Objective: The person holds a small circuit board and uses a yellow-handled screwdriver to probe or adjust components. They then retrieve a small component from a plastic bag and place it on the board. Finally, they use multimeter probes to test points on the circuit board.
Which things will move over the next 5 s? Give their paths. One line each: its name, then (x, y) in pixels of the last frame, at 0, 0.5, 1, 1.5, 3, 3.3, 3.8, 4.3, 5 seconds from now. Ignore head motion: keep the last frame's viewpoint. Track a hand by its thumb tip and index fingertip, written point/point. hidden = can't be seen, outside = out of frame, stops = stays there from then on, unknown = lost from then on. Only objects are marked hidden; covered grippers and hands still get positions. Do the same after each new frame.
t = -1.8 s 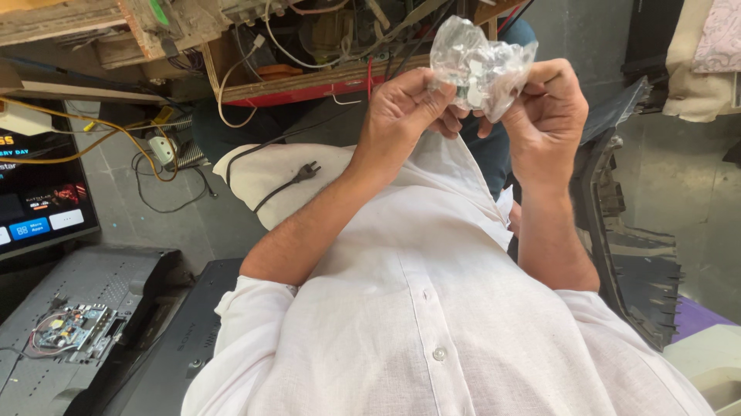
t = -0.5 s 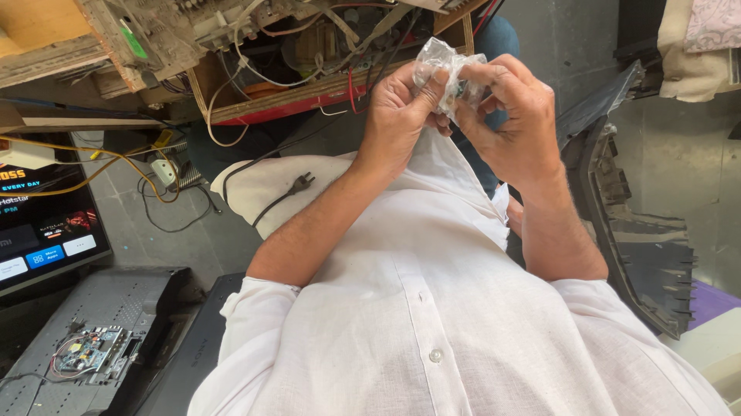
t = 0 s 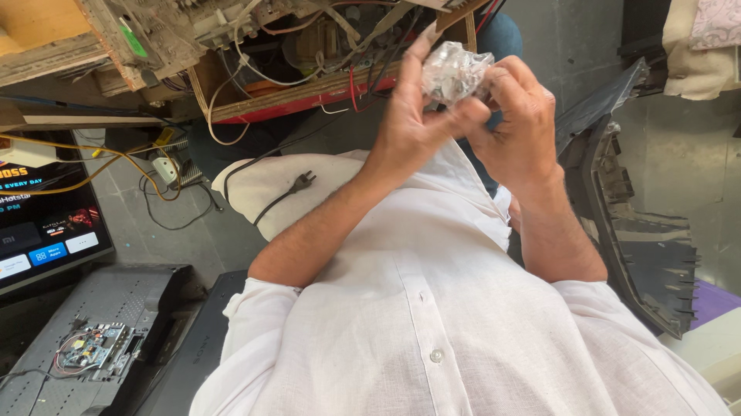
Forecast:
clear plastic bag of small components: (455, 74) (450, 78) (450, 87) (455, 91) (459, 101) stops
left hand: (464, 98)/(441, 34) (450, 87)/(447, 38) (461, 88)/(467, 47) (455, 86)/(467, 56) (465, 109)/(475, 78) (465, 103)/(475, 76) stops
right hand: (460, 102)/(469, 84) (458, 107)/(468, 90) (463, 106)/(467, 95) (464, 109)/(468, 94) (474, 111)/(478, 95) stops

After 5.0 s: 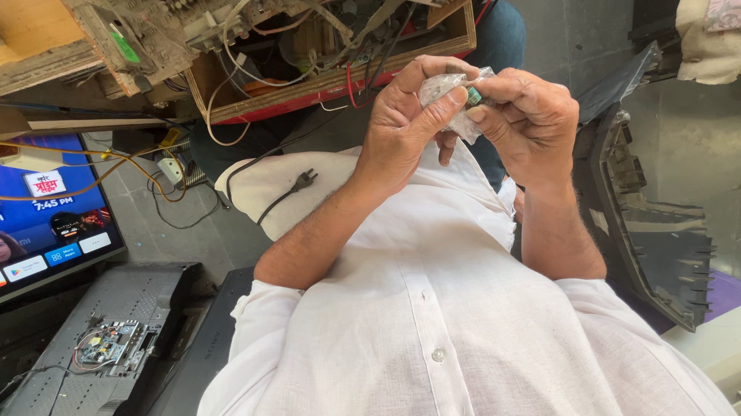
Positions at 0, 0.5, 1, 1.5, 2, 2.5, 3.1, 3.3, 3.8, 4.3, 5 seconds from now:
clear plastic bag of small components: (452, 98) (451, 98) (448, 100) (449, 100) (447, 101) (456, 89) (471, 82) (473, 82) (472, 79) (451, 108) (429, 19)
left hand: (456, 96)/(468, 75) (456, 95)/(466, 76) (457, 94)/(466, 80) (456, 94)/(466, 82) (455, 94)/(463, 83) (447, 95)/(457, 52) (448, 103)/(455, 55) (450, 105)/(456, 53) (445, 101)/(454, 55) (434, 126)/(441, 87) (342, 119)/(352, 133)
right hand: (470, 112)/(475, 91) (468, 112)/(473, 91) (467, 113)/(472, 91) (467, 114)/(472, 92) (465, 116)/(470, 93) (480, 96)/(485, 82) (499, 85)/(503, 73) (499, 84)/(501, 72) (502, 80)/(497, 72) (461, 118)/(463, 105) (442, 12)/(440, 7)

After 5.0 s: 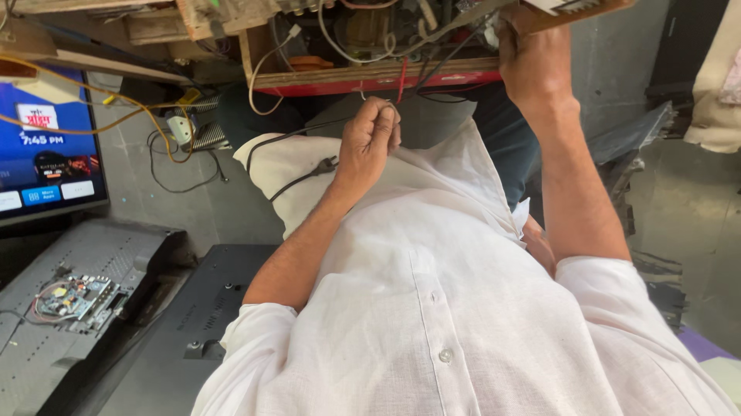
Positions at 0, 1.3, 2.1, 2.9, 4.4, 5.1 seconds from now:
small circuit board with socket and heatsink: (573, 7) (573, 7) (573, 7) (573, 7) (573, 7) outside
left hand: (391, 109)/(395, 126) (302, 100)/(335, 95) (318, 156)/(351, 142) (333, 85)/(302, 54) (394, 9)/outside (421, 80)/(402, 24)
right hand: (506, 28)/(505, 23) (487, 35)/(486, 17) (383, 94)/(381, 82) (520, 31)/(509, 54) (530, 38)/(517, 47) (554, 28)/outside

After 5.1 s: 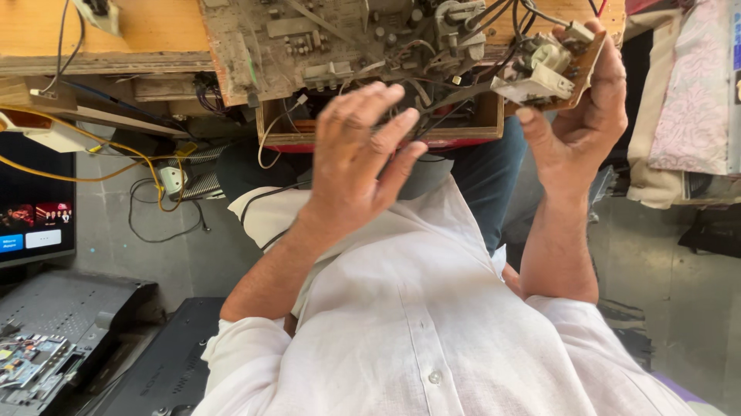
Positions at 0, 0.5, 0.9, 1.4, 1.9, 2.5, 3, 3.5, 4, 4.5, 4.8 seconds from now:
small circuit board with socket and heatsink: (553, 69) (492, 93) (533, 71) (535, 31) outside outside outside outside outside outside outside
left hand: (423, 150)/(412, 112) (449, 166)/(406, 88) (452, 148)/(440, 98) (441, 107)/(446, 63) (403, 66)/(381, 31) (406, 3)/outside (423, 26)/outside (396, 2)/outside (382, 7)/outside (394, 31)/outside (387, 24)/outside
right hand: (521, 118)/(602, 27) (464, 149)/(551, 43) (569, 96)/(577, 2) (566, 67)/outside outside outside outside outside outside outside outside

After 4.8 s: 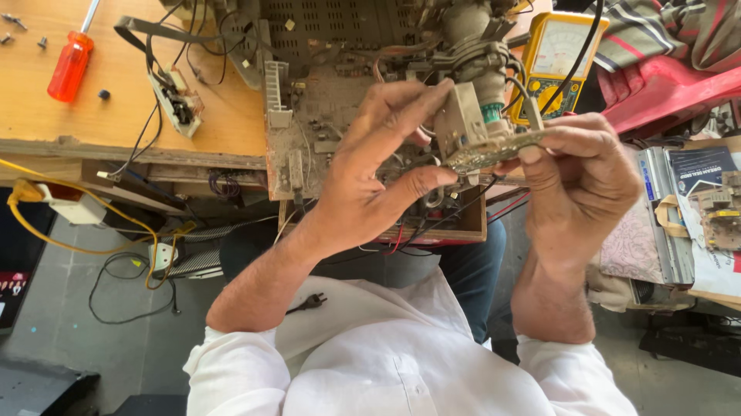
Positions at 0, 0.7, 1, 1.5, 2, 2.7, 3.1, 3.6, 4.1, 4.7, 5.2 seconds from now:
small circuit board with socket and heatsink: (496, 149) (492, 137) (487, 137) (486, 137) (490, 140) (471, 142) stops
black power plug with cord: (313, 302) (313, 302) (313, 302) (313, 302) (313, 302) (313, 302) (313, 302) (314, 300) hidden hidden (131, 235)
left hand: (451, 183)/(439, 98) (445, 170)/(436, 67) (446, 162)/(435, 38) (441, 165)/(421, 38) (438, 168)/(417, 56) (358, 172)/(312, 103) (313, 279)/(305, 268) (318, 304)/(316, 299) (310, 313)/(305, 299) (294, 319)/(291, 310) (143, 227)/(119, 220)
right hand: (528, 147)/(538, 139) (520, 140)/(528, 136) (516, 143)/(527, 139) (517, 136)/(528, 132) (520, 133)/(533, 130) (583, 154)/(583, 158) (565, 202)/(554, 209) (518, 208)/(515, 229) (505, 208)/(502, 214) (504, 214)/(502, 222) (508, 204)/(504, 211)

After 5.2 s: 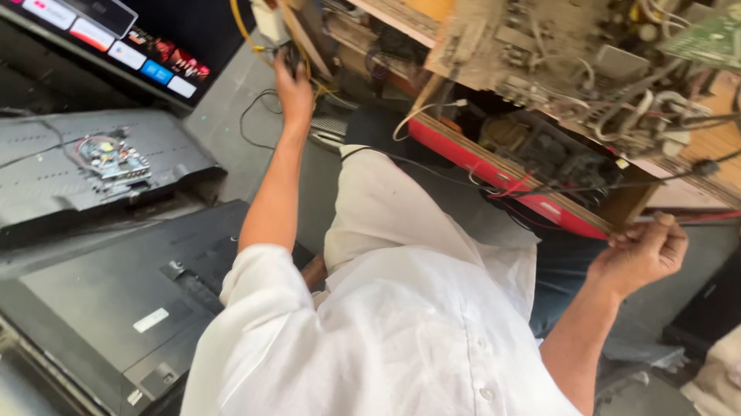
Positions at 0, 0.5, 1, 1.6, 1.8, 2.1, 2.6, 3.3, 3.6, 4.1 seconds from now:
black power plug with cord: (289, 55) (251, 22) (245, 9) (250, 7) (248, 9) (243, 1) (251, 4) (261, 10) stops
left hand: (301, 51)/(287, 36) outside outside outside outside outside outside outside stops
right hand: (673, 215)/(659, 220) (673, 210)/(658, 218) (670, 206)/(655, 215) (651, 215)/(643, 217) (647, 214)/(638, 216) (643, 212)/(635, 216) (645, 216)/(637, 218) stops

